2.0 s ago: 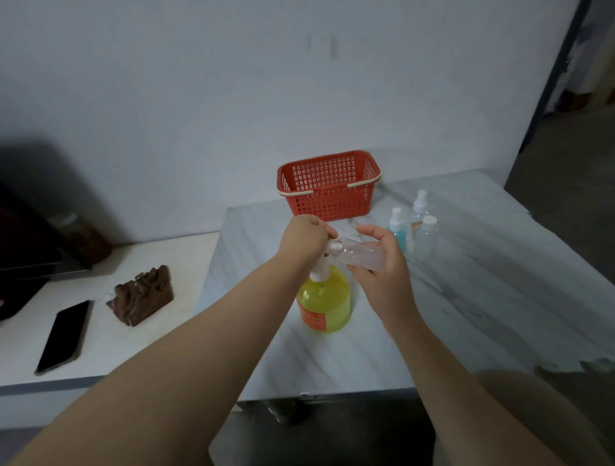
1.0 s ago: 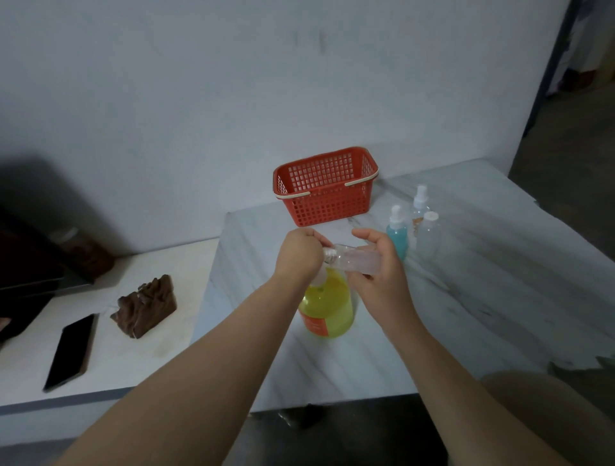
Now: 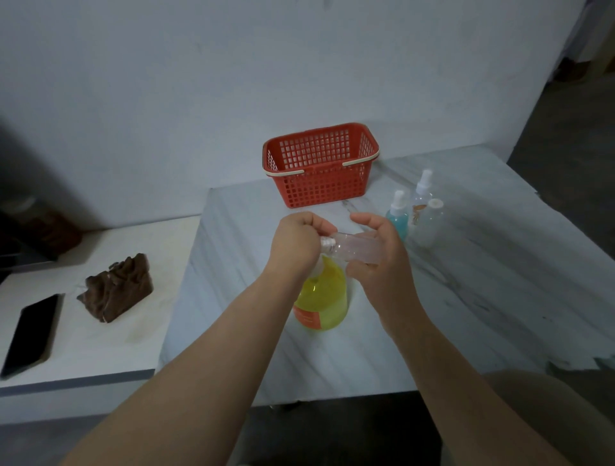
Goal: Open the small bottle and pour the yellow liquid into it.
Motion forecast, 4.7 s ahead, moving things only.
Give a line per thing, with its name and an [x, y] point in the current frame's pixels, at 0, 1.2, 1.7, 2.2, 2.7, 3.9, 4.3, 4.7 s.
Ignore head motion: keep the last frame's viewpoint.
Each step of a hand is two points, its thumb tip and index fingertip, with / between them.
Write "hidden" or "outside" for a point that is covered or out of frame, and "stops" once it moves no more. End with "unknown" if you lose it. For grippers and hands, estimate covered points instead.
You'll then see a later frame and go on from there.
left hand: [309, 245]/[335, 232] [307, 239]/[335, 230] [317, 242]/[337, 233] [318, 242]/[338, 232] [308, 245]/[334, 237] [308, 241]/[335, 232] [308, 247]/[333, 234] [305, 231]/[330, 227]

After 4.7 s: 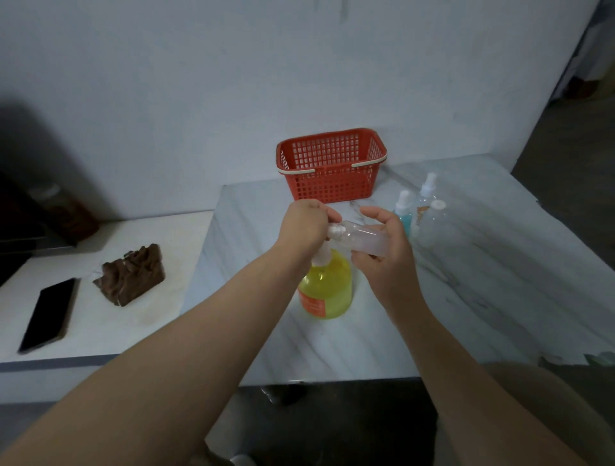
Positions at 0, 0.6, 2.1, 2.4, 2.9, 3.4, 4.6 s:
left hand: [315, 222]/[339, 218] [319, 231]/[342, 225] [316, 230]/[339, 228] [312, 229]/[338, 227] [322, 222]/[329, 223] [324, 233]/[335, 224] [315, 222]/[330, 221]

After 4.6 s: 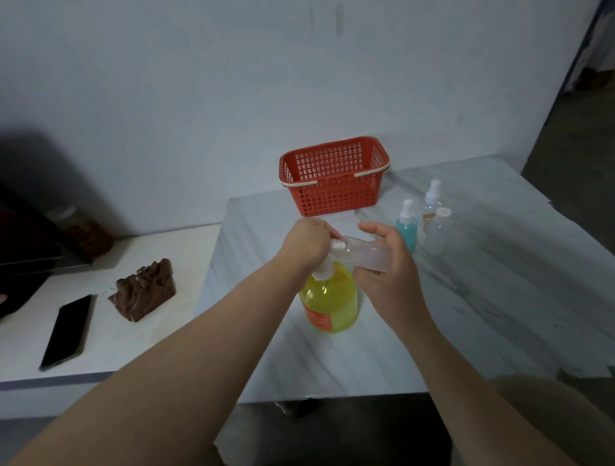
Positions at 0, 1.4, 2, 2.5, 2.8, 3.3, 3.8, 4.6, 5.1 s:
left hand: [318, 236]/[333, 234] [319, 243]/[348, 241] [320, 249]/[344, 244] [320, 229]/[342, 229] unknown
right hand: [354, 268]/[358, 228] [357, 268]/[360, 227] [357, 272]/[359, 230] [360, 266]/[365, 219] [357, 268]/[361, 225] [356, 271]/[360, 227] [363, 275]/[365, 235] [354, 272]/[359, 252] [360, 270]/[360, 241]

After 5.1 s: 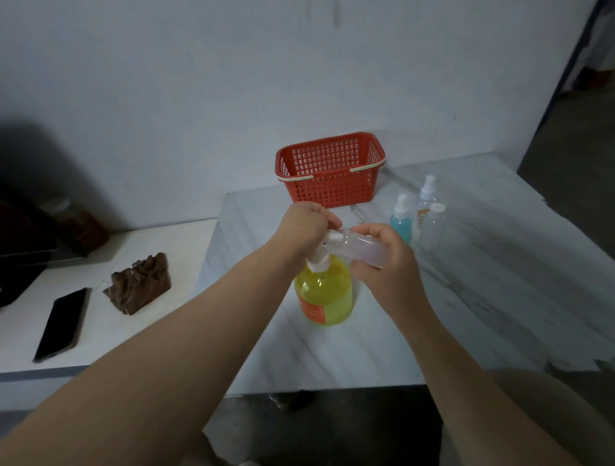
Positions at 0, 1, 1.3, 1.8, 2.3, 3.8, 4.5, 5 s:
left hand: [314, 227]/[341, 222] [313, 238]/[339, 234] [313, 229]/[338, 225] [319, 245]/[340, 236] [315, 243]/[339, 239] [315, 242]/[337, 238] [320, 233]/[342, 228] [314, 246]/[341, 238]
right hand: [353, 263]/[353, 234] [349, 267]/[351, 245] [348, 263]/[348, 235] [346, 263]/[349, 238] [345, 265]/[347, 240] [346, 265]/[348, 233] [351, 262]/[349, 229] [341, 260]/[348, 232]

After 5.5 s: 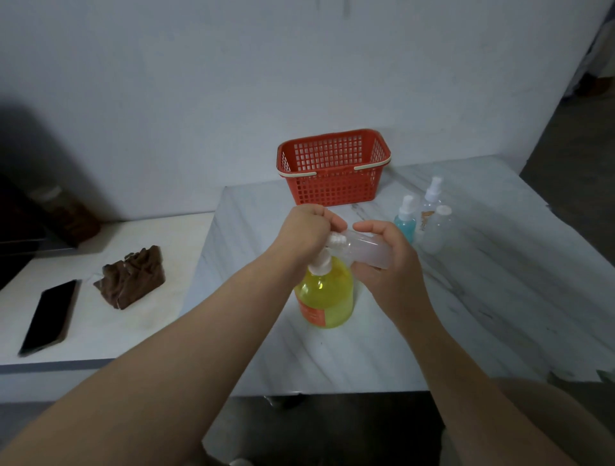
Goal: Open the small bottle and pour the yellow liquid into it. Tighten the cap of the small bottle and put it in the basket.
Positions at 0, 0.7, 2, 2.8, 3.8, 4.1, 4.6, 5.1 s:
small clear plastic bottle: [365, 249] [363, 252] [363, 251] [369, 248] [357, 236] [357, 232] [365, 231] [384, 244]
small white bottle cap: hidden hidden hidden hidden [286, 244] [287, 235] [287, 220] [355, 205]
left hand: [321, 229]/[346, 227] [334, 247]/[346, 239] [320, 245]/[343, 238] [323, 218]/[341, 218] [272, 246]/[281, 237] [290, 243]/[297, 236] [288, 219]/[287, 216] [355, 208]/[356, 197]
right hand: [352, 264]/[354, 231] [348, 266]/[352, 233] [345, 262]/[353, 230] [357, 264]/[364, 240] [346, 254]/[348, 232] [349, 248]/[347, 230] [359, 235]/[357, 230] [372, 249]/[382, 230]

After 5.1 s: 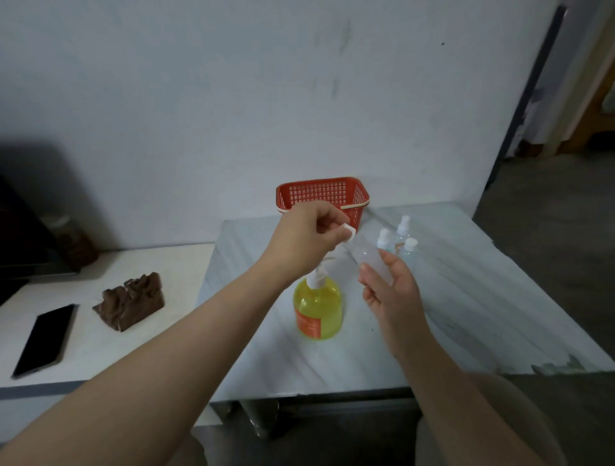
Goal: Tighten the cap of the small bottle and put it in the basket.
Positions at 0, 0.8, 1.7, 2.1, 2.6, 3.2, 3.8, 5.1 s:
small clear plastic bottle: [369, 259] [360, 279] [360, 281] [367, 280] [368, 296] [337, 214] [332, 180] [335, 192]
small white bottle cap: [348, 231] [339, 256] [339, 250] [343, 255] [350, 263] [319, 189] [322, 165] hidden
small blue spray bottle: [383, 244] [383, 244] [383, 244] [383, 244] [383, 244] [383, 244] [379, 230] [347, 189]
left hand: [348, 233]/[349, 225] [336, 257]/[348, 250] [353, 255]/[345, 244] [366, 251]/[354, 235] [357, 260]/[364, 261] [325, 195]/[327, 186] [326, 165]/[328, 162] [337, 176]/[338, 171]
right hand: [360, 264]/[367, 248] [345, 284]/[356, 265] [345, 289]/[359, 271] [352, 284]/[363, 265] [374, 281]/[345, 288] [381, 233]/[375, 207] [390, 220]/[386, 216] [368, 182]/[366, 171]

